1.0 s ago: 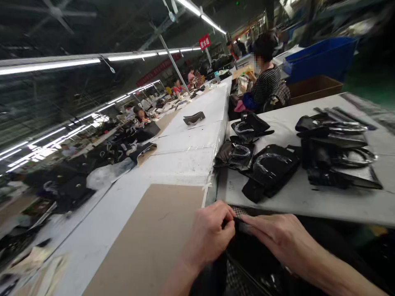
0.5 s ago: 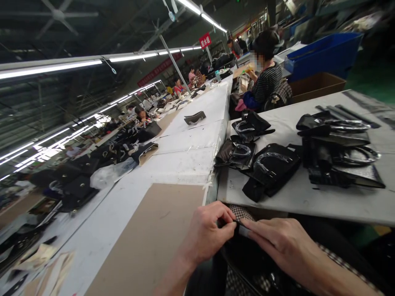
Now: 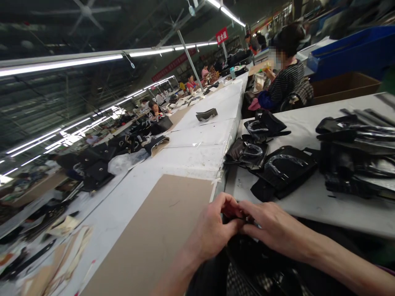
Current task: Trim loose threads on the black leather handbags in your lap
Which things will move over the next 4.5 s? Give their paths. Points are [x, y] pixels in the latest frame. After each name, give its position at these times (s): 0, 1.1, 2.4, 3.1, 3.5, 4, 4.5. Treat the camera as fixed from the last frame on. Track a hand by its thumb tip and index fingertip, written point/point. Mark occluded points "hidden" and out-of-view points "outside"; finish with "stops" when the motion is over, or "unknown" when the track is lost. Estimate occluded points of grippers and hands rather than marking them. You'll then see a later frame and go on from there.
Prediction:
black leather handbag: [259, 261] [262, 261] [267, 262] [266, 253] [264, 260] [264, 268] [265, 264]
left hand: [243, 227]/[240, 214] [239, 225]/[239, 222] [242, 221]/[249, 225] [244, 215]/[249, 221] [248, 218]/[234, 211] [239, 239]/[234, 238] [240, 229]/[240, 233]
right hand: [245, 225]/[238, 219] [254, 219]/[246, 218] [259, 224]/[248, 217] [259, 219]/[256, 226] [253, 227]/[246, 219] [246, 223]/[240, 227] [247, 220]/[246, 230]

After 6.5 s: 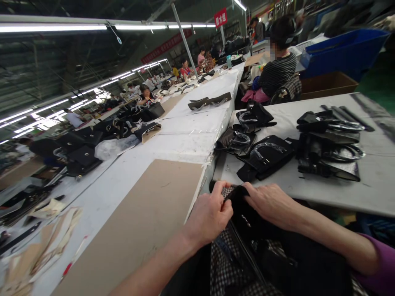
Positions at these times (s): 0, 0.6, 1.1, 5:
black leather handbag: [272, 245] [263, 252] [251, 260] hidden
black leather handbag: [268, 157] [268, 157] [268, 157] [275, 149]
left hand: [231, 202]/[233, 187] [230, 220]/[220, 192] [219, 251]/[206, 213] [265, 143]/[258, 140]
right hand: [250, 196]/[252, 199] [246, 195]/[248, 198] [240, 198]/[234, 200] unknown

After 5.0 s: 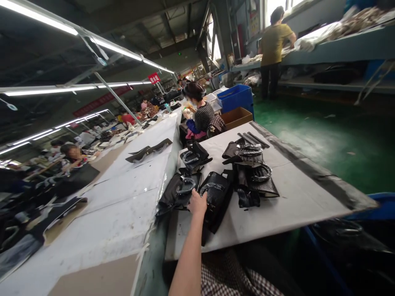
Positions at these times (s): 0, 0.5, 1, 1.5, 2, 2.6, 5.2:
black leather handbag: [215, 197] [213, 203] outside outside outside outside outside
left hand: [206, 194]/[200, 190] [209, 197]/[206, 194] [147, 259]/[151, 262] outside outside outside outside

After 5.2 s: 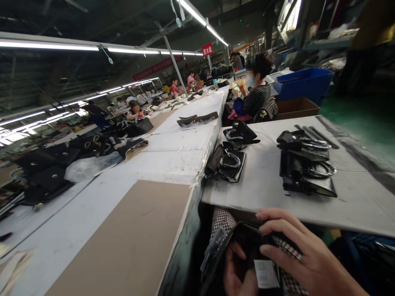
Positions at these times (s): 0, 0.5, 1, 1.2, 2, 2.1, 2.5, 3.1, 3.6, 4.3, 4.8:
black leather handbag: [247, 259] [230, 261] [212, 269] [216, 268] [225, 266] [225, 264] [229, 261] [230, 261] [233, 250] [225, 257] [215, 255]
right hand: [267, 245]/[267, 234] [235, 222]/[242, 231] [227, 222]/[235, 232] [227, 221]/[236, 232] [229, 225]/[237, 236] [229, 224]/[237, 235] [237, 231]/[241, 235] [237, 229]/[242, 237] [253, 220]/[247, 225] [248, 243]/[247, 244] [241, 244]/[229, 224]

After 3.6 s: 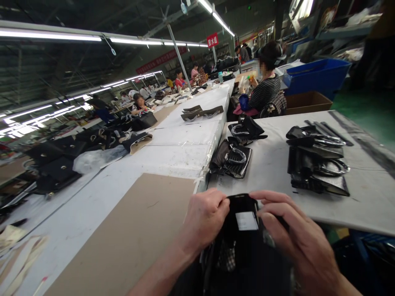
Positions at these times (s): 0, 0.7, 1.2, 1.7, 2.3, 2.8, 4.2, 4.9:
black leather handbag: [244, 247] [234, 252] [222, 249] [228, 248] [229, 251] [227, 253] [220, 250] [233, 252]
left hand: [225, 199]/[228, 210] [202, 224]/[202, 232] [221, 221]/[220, 214] [227, 212]/[227, 216] [227, 216]/[227, 224] [221, 220]/[218, 228] [218, 216]/[214, 210] [207, 230]/[218, 224]
right hand: [267, 217]/[259, 222] [257, 239]/[256, 240] [248, 240]/[236, 219] [243, 231]/[236, 214] [247, 236]/[241, 239] [231, 225]/[226, 232] [232, 233]/[219, 215] [245, 219]/[230, 210]

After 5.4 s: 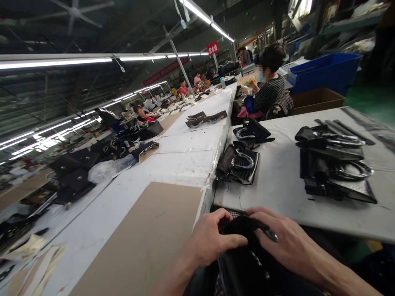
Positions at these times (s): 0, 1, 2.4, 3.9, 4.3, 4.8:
black leather handbag: [253, 259] [243, 260] [236, 282] [254, 267] [239, 278] [236, 278]
left hand: [245, 243]/[235, 231] [230, 230]/[225, 233] [221, 248]/[221, 250] [236, 256]/[237, 247] [221, 254]/[224, 247] [215, 247]/[222, 253]
right hand: [260, 229]/[247, 223] [231, 224]/[227, 223] [234, 242]/[229, 235] [250, 231]/[242, 219] [232, 236]/[225, 242] [229, 242]/[225, 256]

